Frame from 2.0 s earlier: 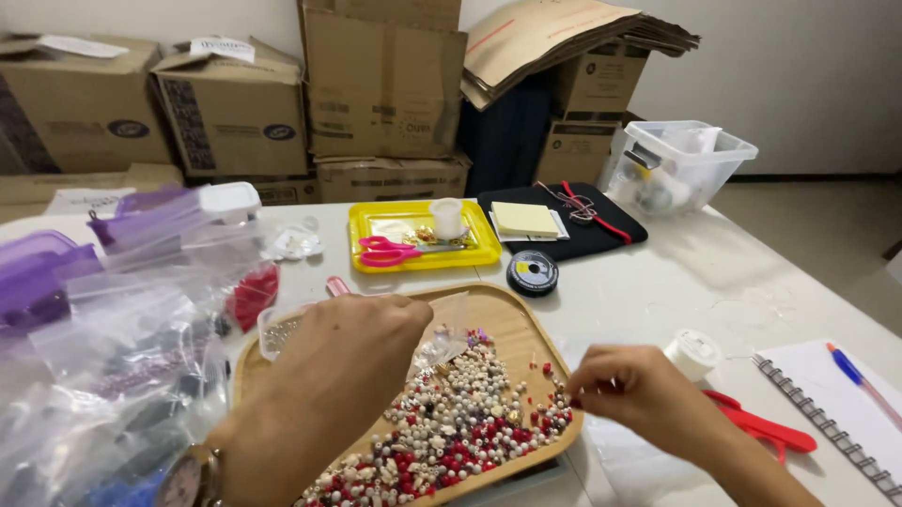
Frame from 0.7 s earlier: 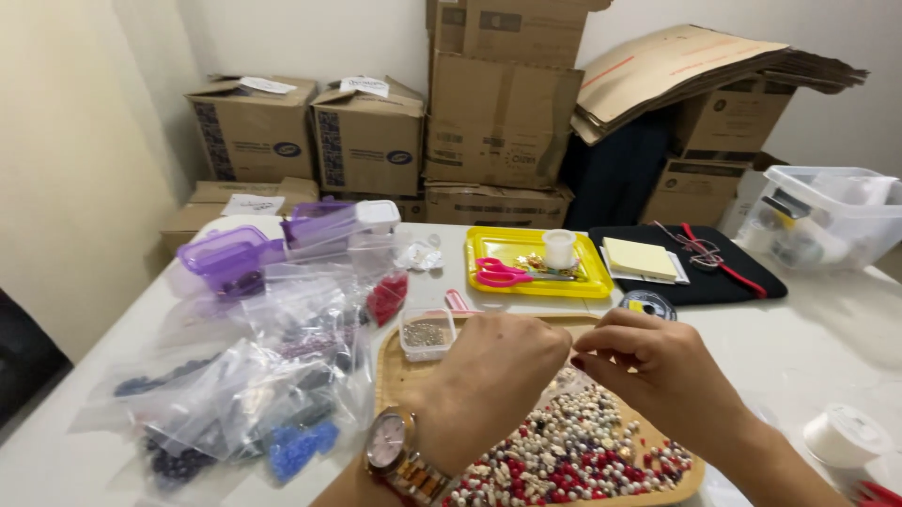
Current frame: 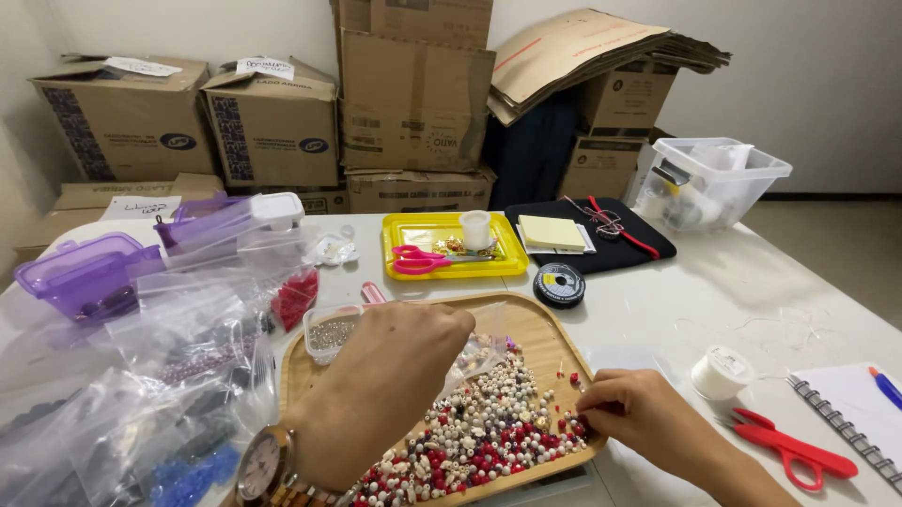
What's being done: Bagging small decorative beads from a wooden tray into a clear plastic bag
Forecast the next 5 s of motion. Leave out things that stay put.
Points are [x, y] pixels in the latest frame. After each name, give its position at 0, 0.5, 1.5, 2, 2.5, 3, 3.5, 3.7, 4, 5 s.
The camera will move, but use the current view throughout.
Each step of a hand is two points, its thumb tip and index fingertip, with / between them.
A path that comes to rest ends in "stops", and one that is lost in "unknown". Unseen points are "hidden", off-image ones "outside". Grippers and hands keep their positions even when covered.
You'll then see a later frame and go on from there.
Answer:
small clear plastic bag: [476, 346] [477, 357] [446, 361] [427, 357] [491, 358] [480, 354] [468, 339] [473, 345] stops
left hand: [421, 340]/[448, 360] [434, 340]/[446, 367] [474, 375]/[480, 393] [475, 379]/[480, 396] [450, 357]/[463, 372] [445, 356]/[454, 375] [405, 342]/[436, 354] [418, 345]/[443, 360] [428, 364]/[454, 356] [426, 344]/[447, 365]
right hand: [589, 414]/[576, 421] [553, 364]/[549, 365] [578, 425]/[571, 433] [503, 375]/[508, 382] [512, 369]/[498, 374] [550, 339]/[542, 332] [556, 392]/[540, 395] [554, 396]/[539, 400] [521, 359]/[512, 353] [553, 405]/[542, 410]

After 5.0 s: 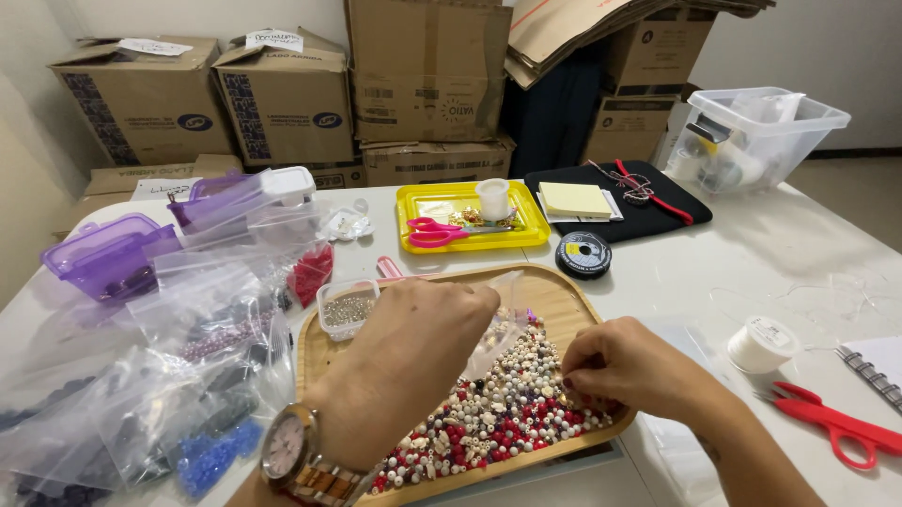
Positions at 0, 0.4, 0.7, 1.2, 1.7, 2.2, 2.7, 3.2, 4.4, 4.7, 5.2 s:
small clear plastic bag: [496, 327] [498, 323] [501, 329] [503, 329] [490, 311] [489, 298] [490, 297] [483, 310] [496, 304] [496, 307] [491, 324]
left hand: [444, 322]/[467, 344] [450, 314]/[465, 338] [449, 330]/[470, 347] [455, 329]/[475, 339] [445, 300]/[459, 317] [438, 294]/[465, 302] [434, 305]/[463, 302] [445, 296]/[468, 297] [445, 304]/[475, 307] [443, 301]/[466, 321] [446, 316]/[470, 313]
right hand: [580, 383]/[568, 388] [552, 320]/[546, 305] [573, 372]/[562, 371] [577, 381]/[568, 390] [537, 281]/[533, 281] [555, 368]/[544, 372] [557, 370]/[546, 374] [497, 291]/[487, 285] [582, 380]/[572, 386] [571, 293]/[568, 271] [475, 372]/[465, 315]

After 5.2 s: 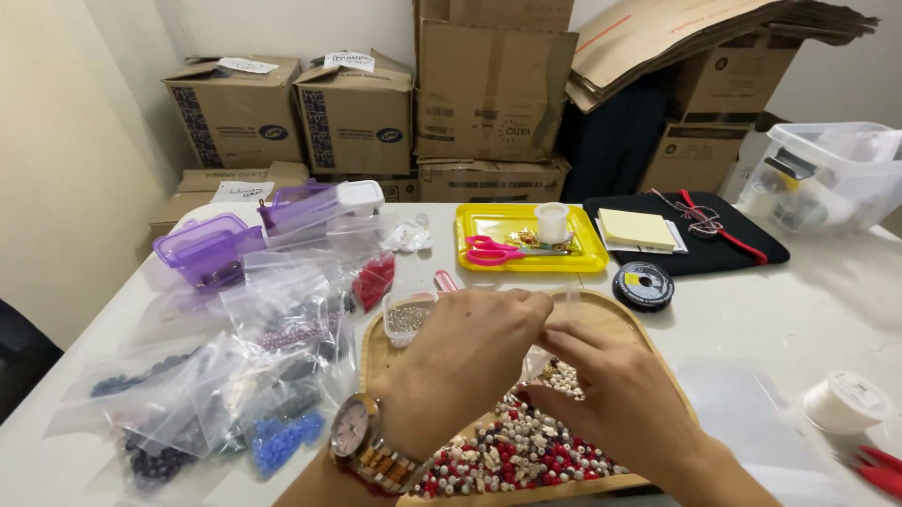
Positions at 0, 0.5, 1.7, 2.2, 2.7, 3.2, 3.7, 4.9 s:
small clear plastic bag: [547, 345] [546, 349] [521, 383] [519, 381] [514, 384] [435, 340] [471, 356] [500, 374]
left hand: [503, 333]/[528, 332] [556, 411]/[565, 248] [499, 421]/[511, 322] [535, 427]/[504, 315] [552, 435]/[499, 322] [476, 375]/[418, 288] [507, 393]/[444, 296] [515, 392]/[477, 314]
right hand: [528, 390]/[522, 334] [559, 397]/[541, 397] [607, 373]/[608, 376] [703, 390]/[685, 377] [675, 415]/[665, 415] [674, 424]/[665, 424] [649, 432]/[642, 437] [556, 364]/[541, 363]

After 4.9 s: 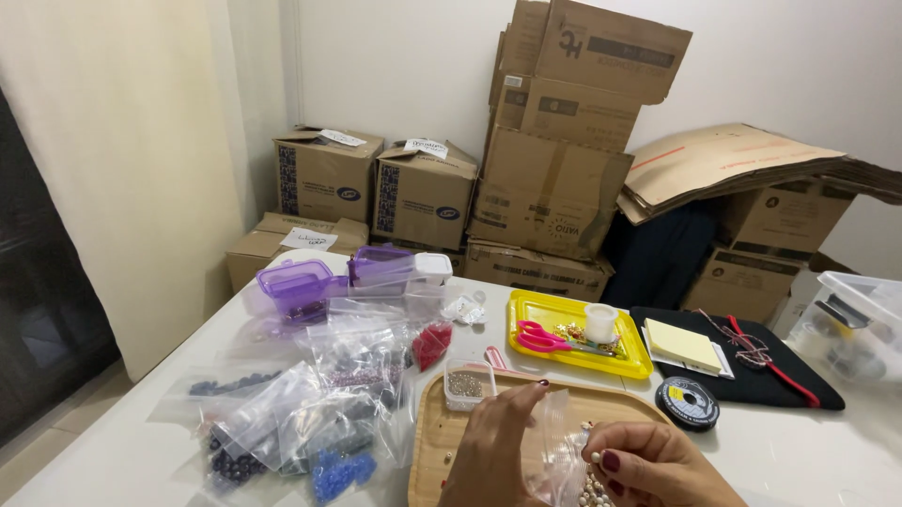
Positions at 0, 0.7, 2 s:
small clear plastic bag: [558, 451] [560, 451] [578, 468]
left hand: [569, 472]/[545, 389] [558, 473]/[552, 389] [564, 496]/[580, 404]
right hand: [604, 458]/[588, 454] outside outside

